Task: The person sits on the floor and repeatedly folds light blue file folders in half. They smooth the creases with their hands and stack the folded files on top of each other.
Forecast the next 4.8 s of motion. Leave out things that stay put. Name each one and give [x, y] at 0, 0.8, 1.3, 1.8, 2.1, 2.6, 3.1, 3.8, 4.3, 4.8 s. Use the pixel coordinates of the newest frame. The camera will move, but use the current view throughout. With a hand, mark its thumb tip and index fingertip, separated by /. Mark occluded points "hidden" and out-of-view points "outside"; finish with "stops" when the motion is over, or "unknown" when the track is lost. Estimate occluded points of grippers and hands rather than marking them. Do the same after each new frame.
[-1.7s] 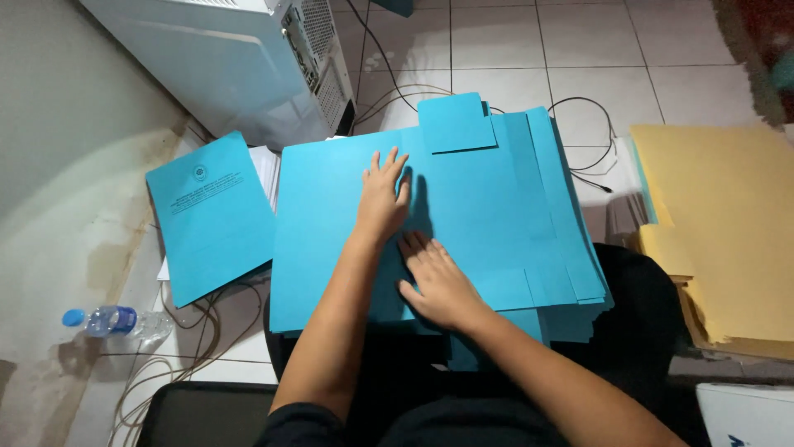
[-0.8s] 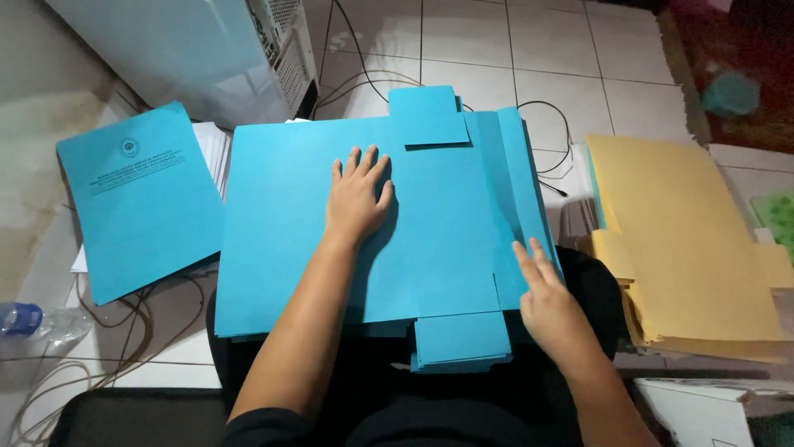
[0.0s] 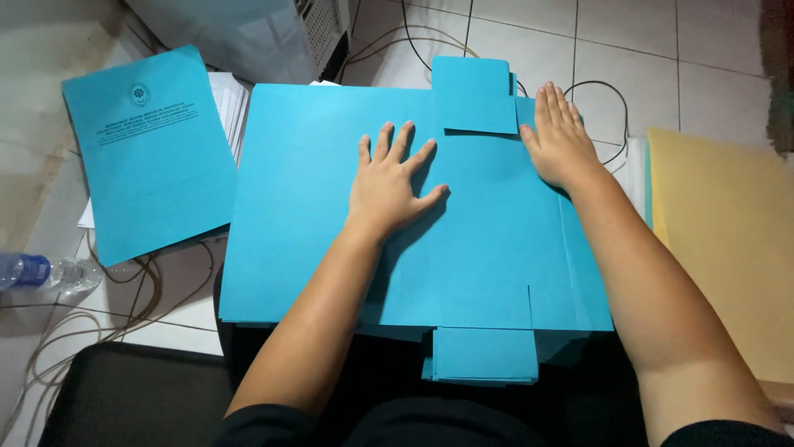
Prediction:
light blue file folder: [409, 209] [408, 220] [402, 215] [407, 210] [410, 212] [404, 214] [426, 216] stops
left hand: [444, 190]/[433, 143] [443, 191]/[432, 148] [441, 187]/[433, 145] [429, 177]/[429, 144] [428, 175]/[417, 136] [426, 173]/[409, 134] [418, 169]/[405, 133] [417, 170]/[412, 137] [422, 245]/[417, 204] [433, 114]/[414, 79]
right hand: [520, 127]/[540, 93] [469, 365]/[474, 270] [443, 257]/[447, 198] [434, 121]/[450, 89] [449, 114]/[468, 84] [531, 282]/[553, 242] [461, 133]/[489, 95] [450, 158]/[482, 125] [459, 161]/[487, 129] [461, 159]/[490, 126]

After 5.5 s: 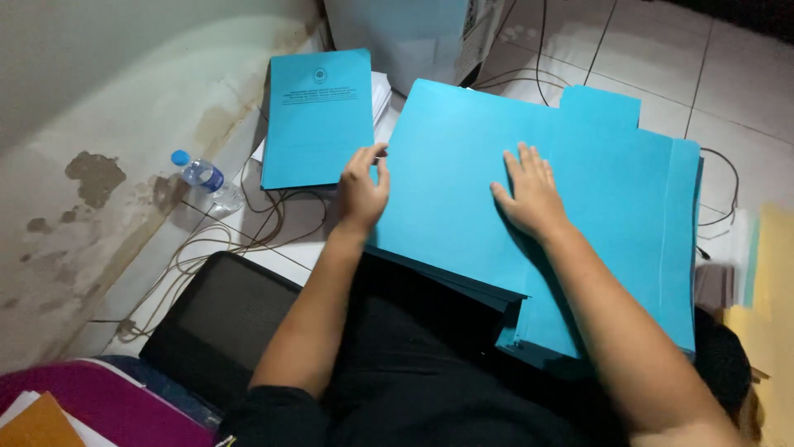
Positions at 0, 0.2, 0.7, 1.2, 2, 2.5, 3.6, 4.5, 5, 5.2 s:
light blue file folder: [319, 119] [319, 119] [320, 116] [318, 122] [605, 203] [597, 218] [593, 206] [518, 198] stops
left hand: [383, 162]/[389, 147] [370, 178]/[361, 152] [347, 172]/[344, 164] [331, 205]/[331, 162] [570, 247]/[585, 222] [525, 215]/[533, 166] [523, 211]/[527, 164] [415, 144]/[441, 107] [537, 151]/[537, 123] [543, 163]/[547, 137]
right hand: [493, 187]/[507, 156] [425, 212]/[430, 175] [424, 211]/[427, 174] [427, 211]/[429, 175] [645, 289]/[661, 257] [646, 307]/[683, 272] [650, 290]/[679, 260] [485, 239]/[508, 206] [482, 246]/[511, 209] [495, 242]/[517, 209]

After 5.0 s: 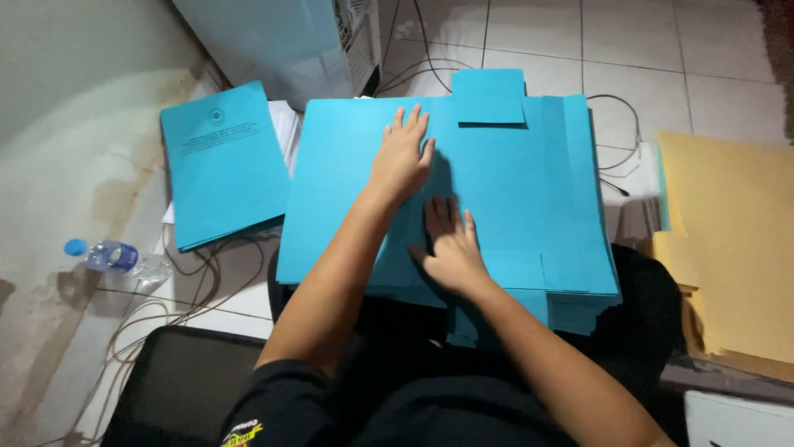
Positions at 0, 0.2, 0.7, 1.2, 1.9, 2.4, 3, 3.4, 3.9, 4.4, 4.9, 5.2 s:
left hand: [434, 143]/[428, 117] [446, 152]/[443, 127] [446, 154]/[440, 129] [447, 159]/[441, 132] [462, 158]/[451, 122] [462, 158]/[452, 127] [467, 160]/[455, 126] [450, 157]/[446, 128] [445, 153]/[439, 126] [446, 152]/[440, 124] [454, 154]/[443, 124] [454, 154]/[440, 121]
right hand: [409, 249]/[428, 205] [419, 241]/[433, 203] [536, 257]/[540, 221] [597, 278]/[584, 245] [532, 111]/[551, 86] [538, 262]/[537, 192] [472, 315]/[466, 231] [462, 153]/[479, 130] [441, 114]/[453, 102] [526, 149]/[549, 124] [538, 240]/[562, 200] [523, 121]/[547, 92]

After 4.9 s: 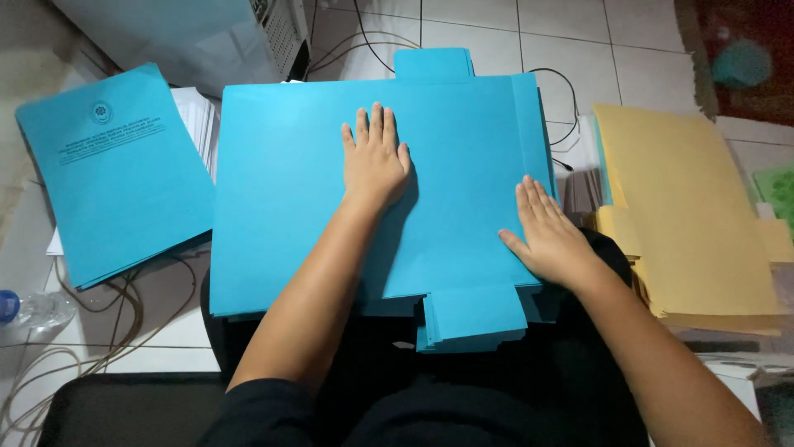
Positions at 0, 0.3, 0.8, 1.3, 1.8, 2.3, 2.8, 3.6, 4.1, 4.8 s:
light blue file folder: [382, 194] [398, 192] stops
light blue file folder: [117, 174] [117, 174] [117, 174] [117, 174] [117, 174] [117, 174] [117, 174] [106, 170] [410, 166] [472, 187]
left hand: [404, 146]/[387, 112] [403, 146]/[385, 109] [402, 141]/[386, 108] [423, 250]/[396, 209] [407, 91]/[372, 71] [406, 203]/[394, 163] [173, 224]/[177, 209] [116, 199]/[118, 201] [458, 304]/[455, 300] [402, 214]/[393, 160]
right hand: [499, 234]/[518, 189] [473, 106]/[494, 73] [462, 121]/[491, 91] [449, 158]/[477, 122] [451, 159]/[481, 122] [447, 162]/[477, 125] [309, 246]/[299, 208] [270, 233]/[264, 199] [467, 236]/[463, 201] [551, 252]/[560, 212]

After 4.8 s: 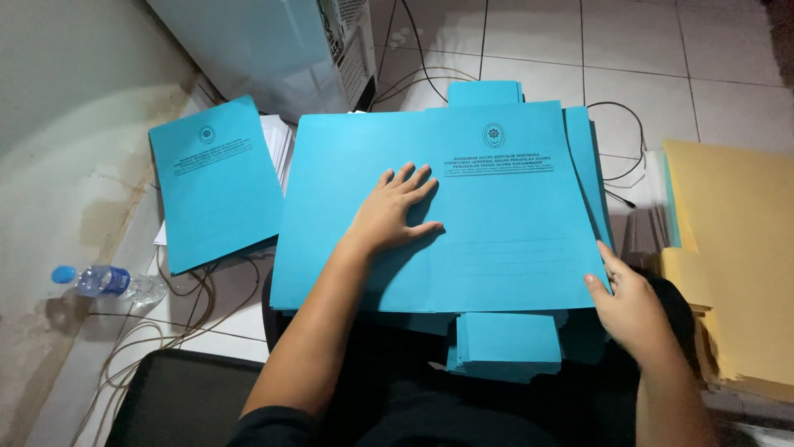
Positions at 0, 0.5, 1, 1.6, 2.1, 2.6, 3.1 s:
light blue file folder: [511, 209] [507, 209] [502, 205] [485, 209] [439, 212] [441, 213] [432, 215]
left hand: [441, 229]/[437, 179] [439, 231]/[435, 180] [441, 229]/[436, 180] [413, 226]/[423, 189] [412, 172]/[411, 126] [447, 162]/[445, 137] [449, 165]/[442, 137]
right hand: [588, 279]/[602, 240] [594, 281]/[601, 244] [661, 252]/[598, 226] [436, 222]/[428, 194] [413, 243]/[423, 208] [450, 238]/[439, 211] [560, 279]/[559, 243]

